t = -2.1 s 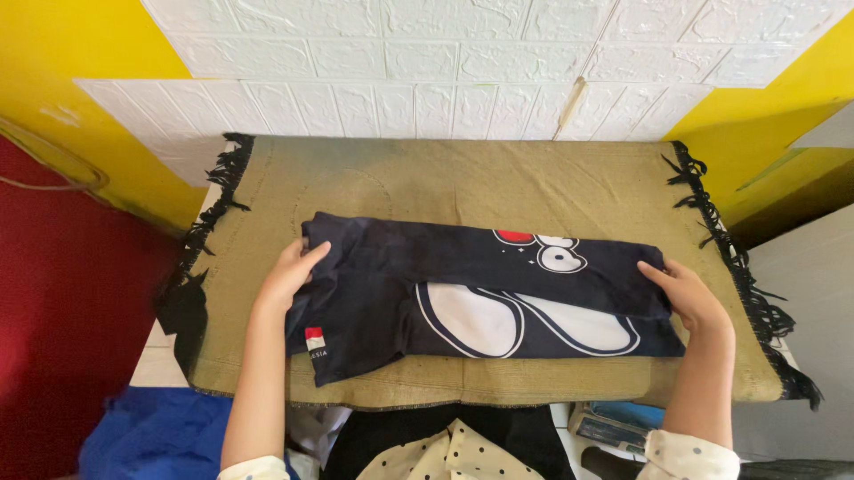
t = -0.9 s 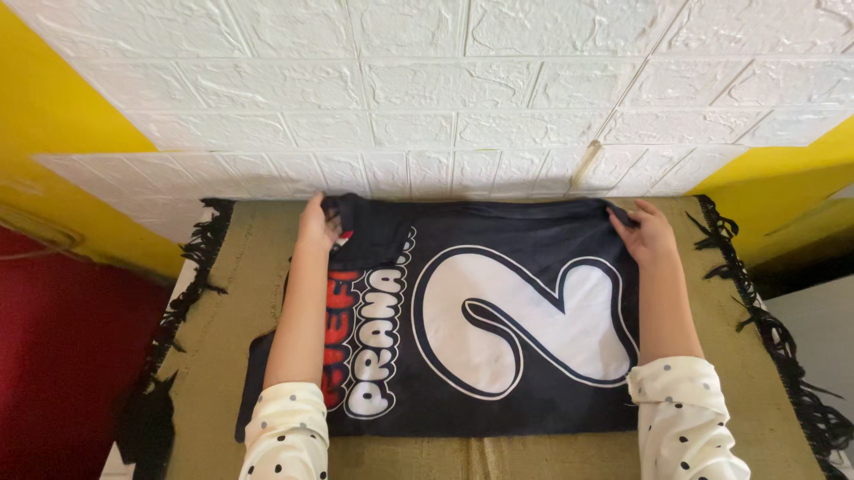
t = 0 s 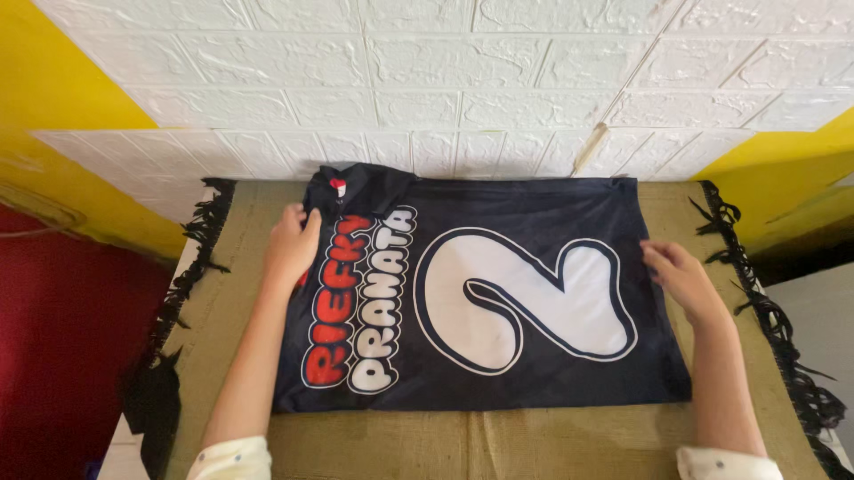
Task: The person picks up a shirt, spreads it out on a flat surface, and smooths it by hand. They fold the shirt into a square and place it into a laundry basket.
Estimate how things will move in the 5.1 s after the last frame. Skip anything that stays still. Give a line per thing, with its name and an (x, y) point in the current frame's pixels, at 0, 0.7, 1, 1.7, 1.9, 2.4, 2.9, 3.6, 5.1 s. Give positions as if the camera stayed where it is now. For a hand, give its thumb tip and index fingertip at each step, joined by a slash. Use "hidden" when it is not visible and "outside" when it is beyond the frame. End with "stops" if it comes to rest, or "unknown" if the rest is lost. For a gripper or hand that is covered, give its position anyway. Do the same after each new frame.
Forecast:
navy number 2 jersey shirt: (474, 293) (465, 287) (467, 291) (472, 291) (466, 293) (462, 289) (469, 298) (475, 310) (473, 313)
left hand: (315, 214)/(299, 210) (272, 376)/(253, 367) (261, 381)/(252, 376) (272, 369)/(271, 367) (279, 369)/(275, 364) (267, 387)/(259, 385) (244, 322)/(256, 327) (275, 402)/(274, 406) (265, 392)/(256, 378)
right hand: (650, 254)/(644, 247) (665, 360)/(685, 360) (677, 359)/(693, 356) (666, 370)/(672, 358) (647, 385)/(648, 353) (670, 368)/(688, 365) (702, 324)/(697, 329) (704, 384)/(702, 384) (699, 383)/(720, 387)

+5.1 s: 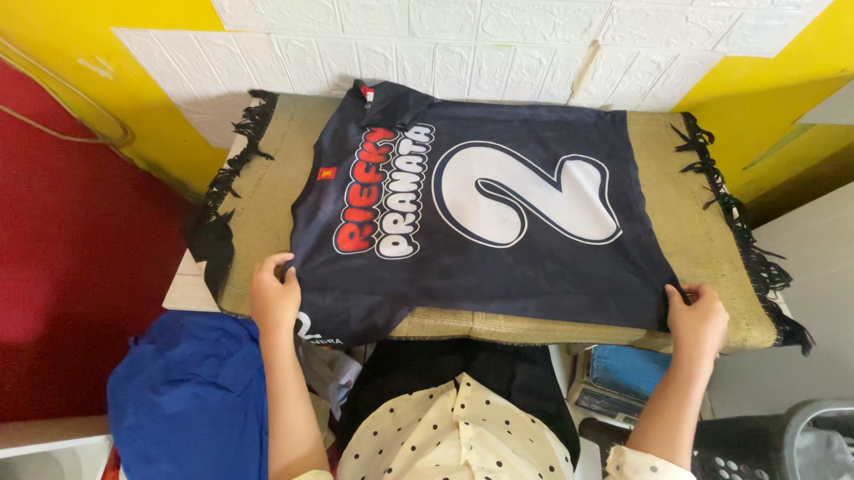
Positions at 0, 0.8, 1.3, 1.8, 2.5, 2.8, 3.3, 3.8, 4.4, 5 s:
navy number 2 jersey shirt: (478, 213) (479, 214) (483, 215) (478, 220) (476, 216) (479, 213) (473, 219) (474, 218) (470, 216) (466, 227)
left hand: (294, 268)/(286, 255) (292, 217)/(270, 218) (493, 278)/(490, 249) (490, 282)/(489, 252) (321, 271)/(294, 244) (408, 259)/(395, 226) (318, 260)/(299, 231) (507, 266)/(508, 227) (413, 228)/(394, 192) (404, 223)/(382, 192)
right hand: (669, 288)/(687, 293) (675, 275)/(686, 284) (503, 283)/(506, 254) (634, 286)/(660, 265) (530, 283)/(536, 254) (469, 270)/(480, 237) (593, 282)/(619, 255) (510, 272)/(515, 236) (588, 243)/(610, 220) (610, 246)/(631, 220)

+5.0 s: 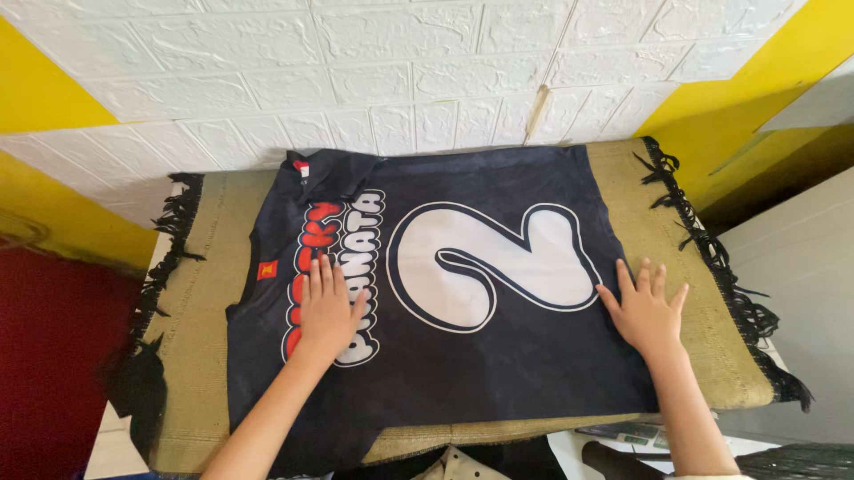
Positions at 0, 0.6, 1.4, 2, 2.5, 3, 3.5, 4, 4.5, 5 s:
left hand: (372, 292)/(343, 261) (423, 255)/(411, 218) (441, 207)/(423, 177) (447, 195)/(429, 166) (446, 197)/(446, 172) (413, 249)/(408, 226) (374, 333)/(375, 298) (368, 329)/(345, 298) (494, 363)/(492, 323) (320, 298)/(306, 264)
right hand: (596, 287)/(615, 255) (582, 257)/(589, 225) (556, 213)/(576, 183) (553, 191)/(571, 166) (547, 182)/(559, 157) (508, 247)/(518, 214) (463, 314)/(468, 277) (594, 323)/(614, 294) (581, 325)/(601, 293) (389, 267)/(393, 231)

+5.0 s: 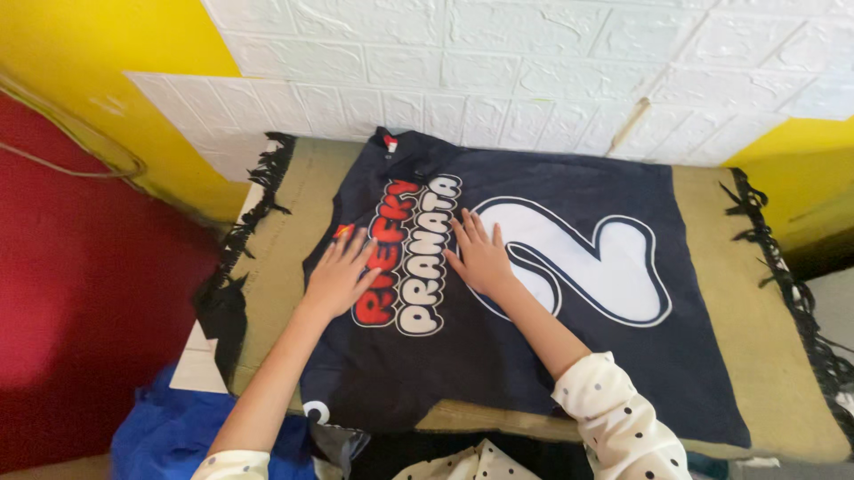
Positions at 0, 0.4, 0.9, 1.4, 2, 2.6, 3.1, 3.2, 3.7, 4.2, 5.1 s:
navy number 2 jersey shirt: (507, 280) (502, 281) (500, 276) (497, 269) (500, 268) (503, 278) (502, 280) (505, 282) (502, 273) (502, 273) (503, 231)
left hand: (376, 271)/(368, 237) (426, 254)/(427, 222) (327, 183)/(307, 164) (438, 207)/(444, 183) (469, 194)/(476, 167) (342, 185)/(336, 178) (330, 299)/(319, 299) (314, 315)/(302, 313) (310, 345)/(292, 358) (300, 324)/(292, 313) (334, 191)/(329, 178)
right hand: (446, 253)/(455, 219) (445, 257)/(455, 220) (445, 254)/(457, 218) (459, 195)/(460, 165) (461, 202)/(468, 171) (463, 193)/(471, 166) (604, 296)/(613, 287) (647, 327)/(661, 315) (697, 383)/(739, 393) (739, 367)/(740, 353) (702, 252)/(718, 242)

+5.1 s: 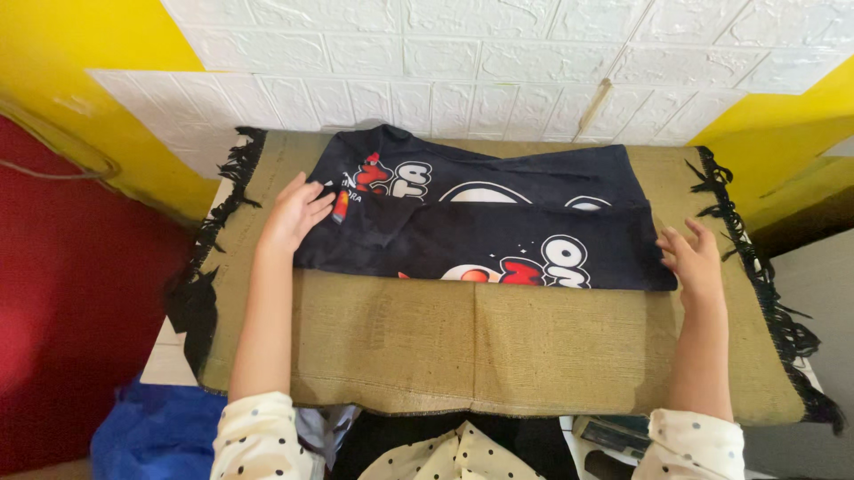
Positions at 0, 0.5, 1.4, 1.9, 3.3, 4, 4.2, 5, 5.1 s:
left hand: (312, 186)/(307, 174) (289, 270)/(279, 259) (284, 274)/(279, 269) (278, 278)/(270, 273) (499, 266)/(500, 248) (518, 271)/(510, 240) (516, 271)/(509, 238) (522, 270)/(512, 234) (547, 283)/(533, 245)
right hand: (670, 234)/(685, 224) (656, 284)/(676, 276) (676, 288)/(684, 292) (676, 290)/(687, 294) (542, 263)/(543, 245) (592, 265)/(607, 237) (551, 276)/(557, 242) (598, 263)/(625, 232) (593, 266)/(623, 231)

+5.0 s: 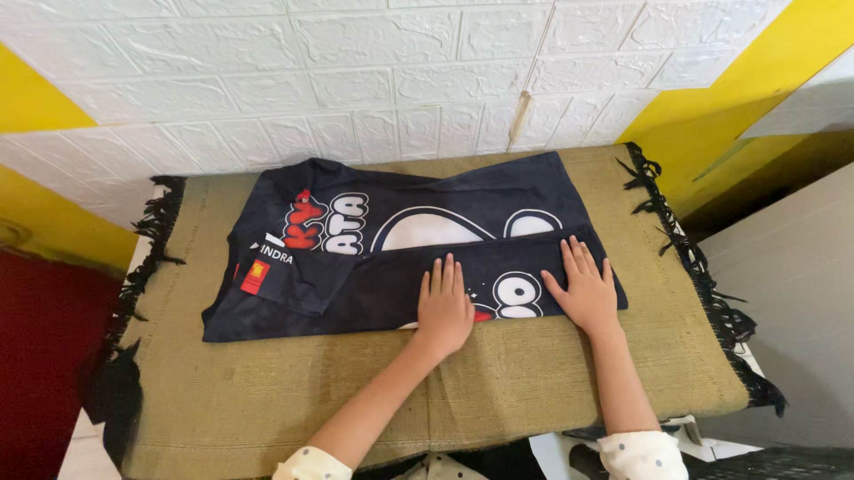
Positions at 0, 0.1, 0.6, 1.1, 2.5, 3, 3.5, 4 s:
navy number 2 jersey shirt: (420, 253) (420, 255) (415, 255) (418, 253) (414, 255) (417, 250) (396, 256) (418, 257)
left hand: (471, 294)/(456, 259) (498, 302)/(480, 266) (418, 312)/(413, 272) (364, 261)/(358, 242) (301, 321)/(293, 286) (458, 309)/(454, 271) (355, 321)/(345, 283) (208, 289)/(199, 271)
right hand: (545, 275)/(565, 240) (541, 278)/(563, 240) (538, 283)/(560, 242) (541, 279)/(562, 239) (423, 308)/(427, 267) (490, 295)/(492, 261) (565, 284)/(577, 253) (379, 246)/(383, 234)

